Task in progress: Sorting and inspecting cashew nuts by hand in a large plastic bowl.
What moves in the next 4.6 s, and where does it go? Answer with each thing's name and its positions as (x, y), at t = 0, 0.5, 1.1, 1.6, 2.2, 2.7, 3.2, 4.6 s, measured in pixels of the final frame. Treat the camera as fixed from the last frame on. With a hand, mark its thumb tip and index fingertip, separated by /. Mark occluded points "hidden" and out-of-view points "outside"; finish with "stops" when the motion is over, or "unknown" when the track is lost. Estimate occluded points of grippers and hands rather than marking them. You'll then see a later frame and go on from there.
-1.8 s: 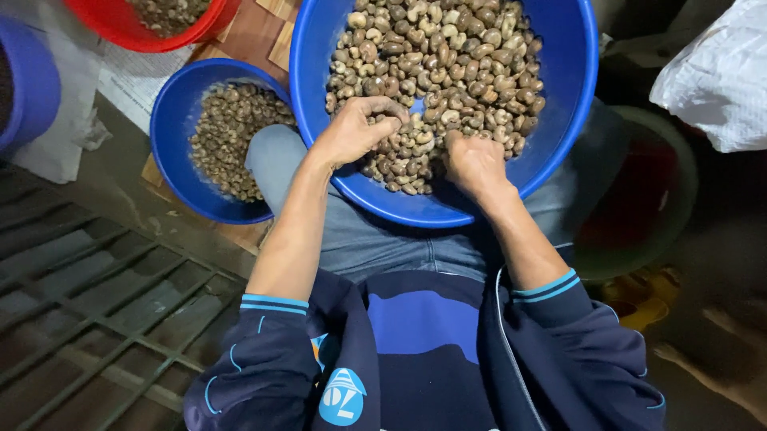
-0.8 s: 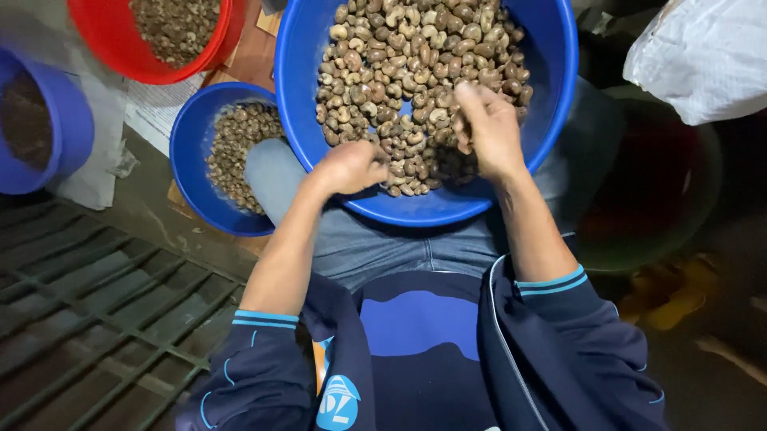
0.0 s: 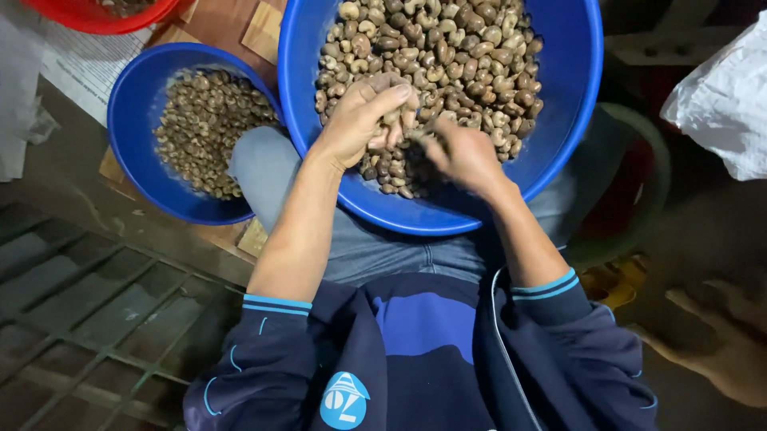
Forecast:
handful of cashew nuts: (508, 124) (511, 123) hidden hidden (485, 135) (505, 130) hidden (500, 132)
left hand: (407, 93)/(414, 104) (426, 147)/(435, 134) (393, 120)/(393, 108) (389, 117)/(386, 112) (391, 102)/(388, 111) (386, 114)/(394, 112) (423, 87)/(425, 88) (402, 143)/(407, 139)
right hand: (426, 142)/(433, 133) (544, 99)/(498, 94) (438, 151)/(443, 149) (444, 154)/(445, 150) (482, 125)/(466, 119) (513, 96)/(496, 110) (458, 159)/(460, 155) (513, 95)/(488, 107)

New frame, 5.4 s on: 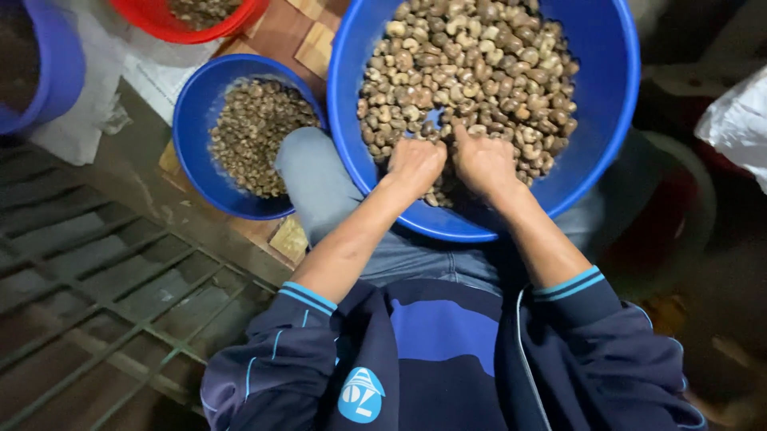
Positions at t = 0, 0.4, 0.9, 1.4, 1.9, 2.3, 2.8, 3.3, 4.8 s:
handful of cashew nuts: (528, 151) (524, 151) (503, 151) (482, 163) (690, 213) hidden hidden hidden hidden
handful of small cashew nuts: hidden hidden hidden hidden (404, 136) (380, 114) (363, 106) (345, 98) hidden
left hand: (434, 153)/(435, 157) (435, 150)/(436, 160) (465, 130)/(467, 114) (525, 162)/(538, 144) (419, 140)/(416, 118) (392, 107)/(393, 89) (356, 83)/(352, 67) (356, 84)/(353, 73) (410, 146)/(410, 128)
right hand: (459, 152)/(461, 143) (520, 110)/(527, 141) (526, 117)/(498, 128) (501, 122)/(479, 128) (763, 194)/(736, 169) (701, 209)/(699, 184) (556, 133)/(575, 89) (405, 192)/(379, 167) (447, 160)/(446, 155)

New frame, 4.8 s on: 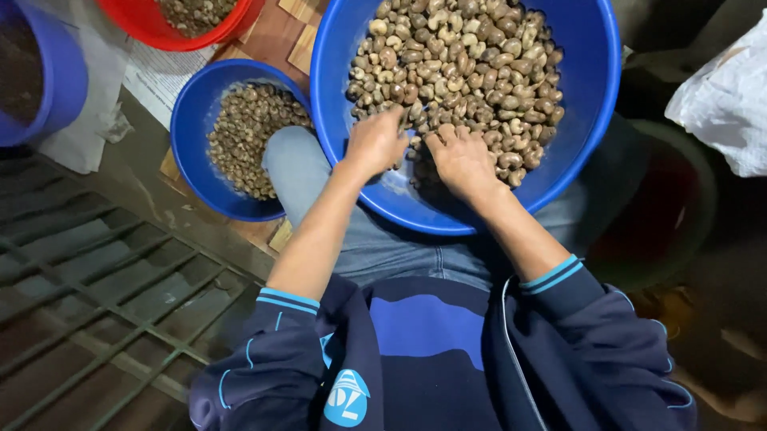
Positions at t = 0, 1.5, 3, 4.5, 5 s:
left hand: (399, 137)/(398, 119) (408, 140)/(420, 139) (422, 146)/(423, 126) (380, 80)/(387, 63) (382, 108)/(385, 110)
right hand: (436, 149)/(435, 144) (436, 155)/(439, 156) (473, 114)/(484, 116) (395, 153)/(398, 150) (401, 162)/(404, 151)

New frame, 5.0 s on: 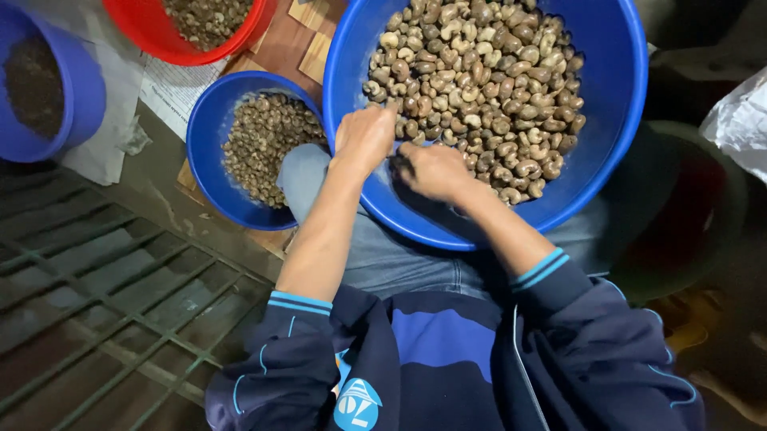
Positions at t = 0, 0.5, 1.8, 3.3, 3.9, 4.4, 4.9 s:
handful of small cashew nuts: hidden hidden hidden hidden (335, 83) (366, 102) (369, 93)
handful of cashew nuts: hidden (502, 124) (485, 123) hidden hidden hidden hidden
left hand: (386, 120)/(388, 121) (402, 141)/(405, 127) (401, 121)/(378, 96) (421, 76)/(411, 81) (317, 58)/(339, 57) (366, 72)/(380, 60) (356, 53)/(383, 80)
right hand: (405, 172)/(409, 160) (499, 110)/(490, 95) (479, 97)/(469, 101) (418, 138)/(426, 131) (394, 147)/(387, 140) (384, 143)/(381, 126) (406, 145)/(410, 144)

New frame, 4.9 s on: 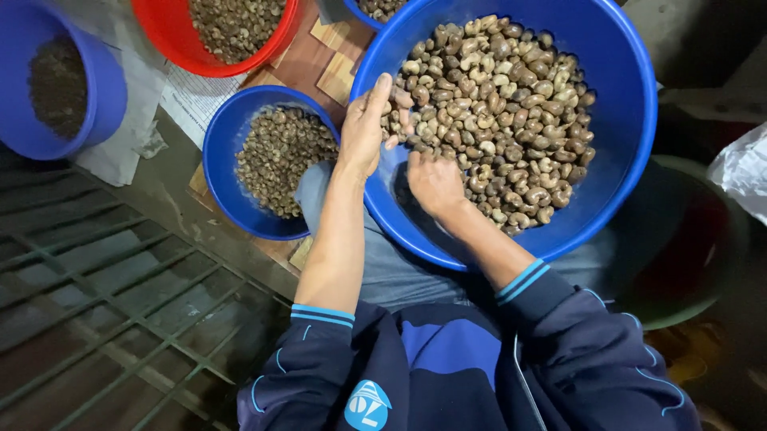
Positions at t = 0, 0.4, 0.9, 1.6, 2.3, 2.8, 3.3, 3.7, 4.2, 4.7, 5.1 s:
left hand: (383, 77)/(405, 102) (417, 115)/(408, 113) (425, 115)/(424, 113) (431, 138)/(440, 122) (427, 145)/(434, 138) (434, 129)/(449, 103) (401, 80)/(407, 67) (385, 65)/(402, 81) (404, 83)/(410, 74) (395, 77)/(404, 76) (403, 91)/(408, 82)
right hand: (418, 162)/(422, 162) (444, 173)/(442, 168) (450, 181)/(458, 139) (478, 149)/(485, 118) (479, 159)/(485, 151) (471, 154)/(478, 123) (460, 180)/(449, 157) (442, 131)/(440, 91) (444, 153)/(450, 155) (423, 130)/(430, 124) (407, 128)/(410, 117)

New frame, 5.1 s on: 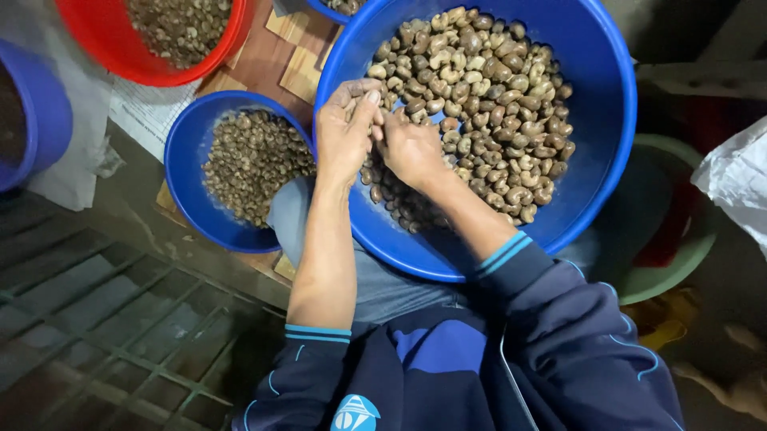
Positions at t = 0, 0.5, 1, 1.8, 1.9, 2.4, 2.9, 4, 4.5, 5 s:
handful of cashew nuts: hidden (502, 115) (504, 115) (507, 115) (506, 114) (493, 125) (488, 129) (512, 155) (653, 249) hidden
left hand: (373, 98)/(378, 88) (388, 117)/(383, 94) (376, 80)/(380, 62) (392, 132)/(385, 114) (381, 132)/(383, 112) (402, 109)/(397, 91) (397, 88)/(385, 77) (477, 120)/(480, 91) (490, 131)/(487, 79) (414, 193)/(416, 164)
right hand: (382, 132)/(384, 120) (515, 75)/(486, 87) (406, 96)/(415, 97) (518, 69)/(485, 86) (520, 70)/(494, 89) (493, 83)/(485, 102) (492, 80)/(472, 104) (546, 107)/(493, 126) (684, 228)/(671, 229) (614, 245)/(640, 226)

